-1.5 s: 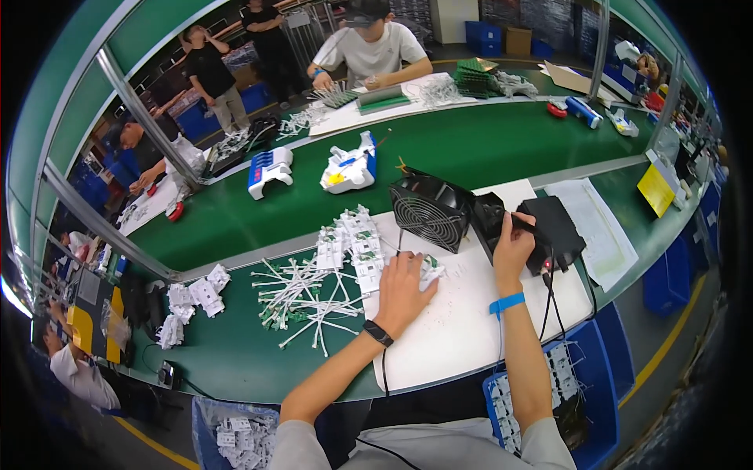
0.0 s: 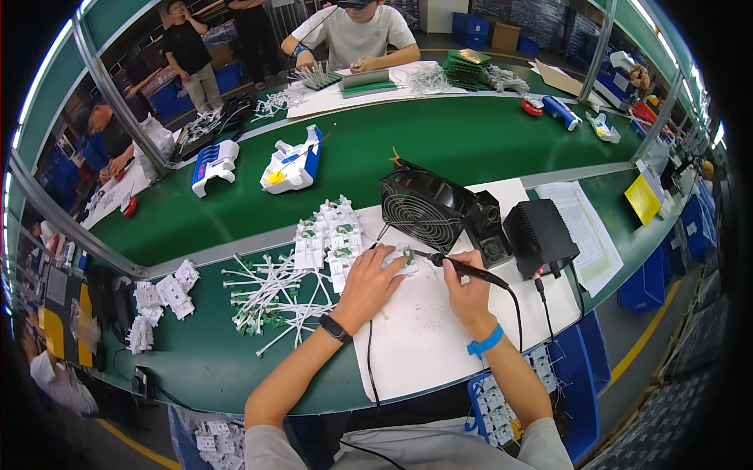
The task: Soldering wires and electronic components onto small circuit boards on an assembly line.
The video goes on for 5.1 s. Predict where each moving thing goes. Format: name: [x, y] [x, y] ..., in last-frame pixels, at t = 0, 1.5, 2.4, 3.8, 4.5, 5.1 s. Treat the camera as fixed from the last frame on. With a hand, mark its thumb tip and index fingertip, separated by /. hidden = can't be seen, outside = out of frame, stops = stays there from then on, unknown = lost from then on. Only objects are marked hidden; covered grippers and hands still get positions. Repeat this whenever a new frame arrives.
black soldering iron: [459, 267] [472, 269] [467, 268] [466, 260] [465, 265] [479, 266]
right hand: [442, 261]/[452, 260] [449, 265]/[457, 268] [447, 262]/[457, 263] [455, 255]/[462, 259] [451, 257]/[458, 261] [472, 257]/[478, 264]

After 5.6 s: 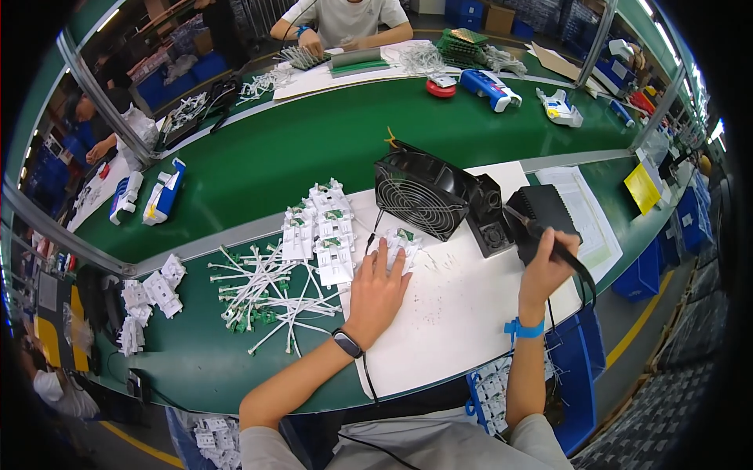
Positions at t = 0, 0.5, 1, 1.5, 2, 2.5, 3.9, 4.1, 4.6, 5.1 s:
black soldering iron: [547, 237] [510, 209] stops
white plastic housing: [164, 296] [164, 296] [164, 296] [164, 296] [164, 296] [164, 296] [239, 357] [254, 361] [260, 360] [273, 336]
white wire with small green circuit board: hidden hidden hidden hidden hidden hidden [288, 369] [300, 369] [320, 376] [329, 353]
left hand: [405, 275]/[399, 252] [405, 274]/[401, 251] [405, 272]/[401, 250] [406, 273]/[399, 250] [298, 294]/[270, 270] [186, 327]/[152, 317] [208, 342]/[245, 332] [220, 342]/[257, 335] [226, 341]/[265, 333] [284, 314]/[278, 301]
right hand: [547, 228]/[547, 236] [498, 201]/[502, 204] [494, 199]/[497, 200] [480, 246]/[485, 243] [448, 280]/[451, 285] [288, 381]/[258, 364] [275, 353]/[272, 343] [282, 354]/[281, 346] [284, 342]/[280, 320] [298, 311]/[297, 283]

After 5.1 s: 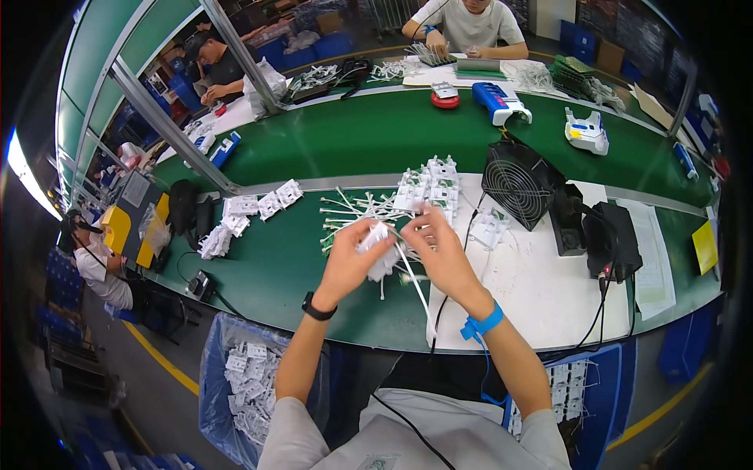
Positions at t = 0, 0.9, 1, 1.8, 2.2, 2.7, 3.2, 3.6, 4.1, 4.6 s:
white plastic housing with green circuit board: [489, 229] [489, 229] [489, 229] [489, 229] [489, 229] [489, 229] [489, 229] [488, 230] [491, 218] [407, 196]
white plastic housing: [379, 250] [325, 208] [321, 205] [425, 226] [470, 239] [501, 270] [510, 274] [505, 286] [509, 296] [500, 300]
white wire with small green circuit board: [415, 284] [390, 298] [392, 279] [439, 282] [469, 285] [508, 273] [515, 280] [511, 291] [518, 300] hidden
left hand: [390, 241]/[387, 231] [337, 196]/[330, 194] [331, 193]/[326, 192] [425, 205]/[425, 203] [474, 235]/[468, 212] [506, 273]/[507, 251] [512, 282]/[513, 258] [510, 296]/[510, 270] [512, 302]/[517, 277] [513, 305]/[512, 285]
right hand: [406, 236]/[409, 219] [388, 296]/[396, 298] [398, 279]/[404, 279] [430, 255]/[431, 239] [481, 281]/[484, 253] [568, 223]/[583, 218] [546, 232]/[549, 232] [503, 230]/[504, 223] [510, 214]/[510, 210] [423, 188]/[423, 182]

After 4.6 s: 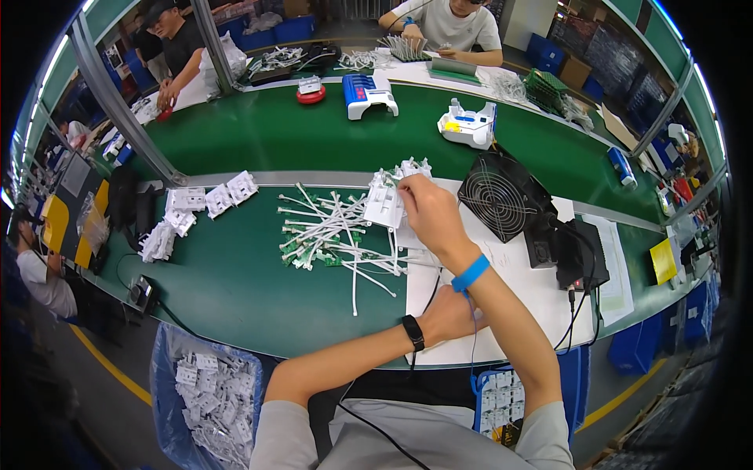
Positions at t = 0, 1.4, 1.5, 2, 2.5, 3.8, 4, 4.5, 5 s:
black soldering iron: [562, 228] [562, 232] [563, 233] [583, 260] [542, 269] [528, 255] [526, 253] [533, 261] [528, 262]
white plastic housing: [475, 311] [479, 252] [481, 251] [483, 249] [466, 248] stops
left hand: [487, 316]/[486, 296] [480, 265]/[478, 226] [480, 264]/[479, 228] [479, 261]/[482, 227] [459, 262]/[465, 229] [458, 262]/[474, 242] stops
right hand: [403, 193]/[404, 187] [550, 223]/[553, 224] [551, 224]/[552, 224] [577, 246]/[578, 250] [529, 258]/[535, 260] [516, 251]/[519, 252] [517, 250]/[519, 252] [520, 254]/[524, 258] [515, 255]/[518, 258]

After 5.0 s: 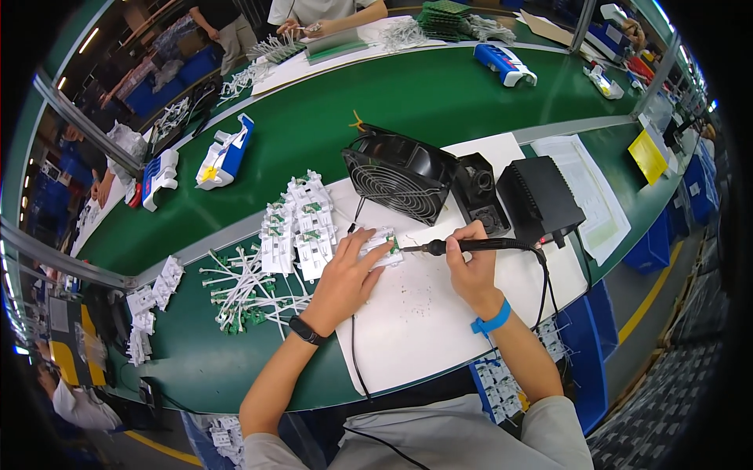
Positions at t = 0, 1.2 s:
white wire with small green circuit board: [393, 244] [390, 228]
left hand: [378, 270]/[389, 244] [395, 272]/[386, 247]

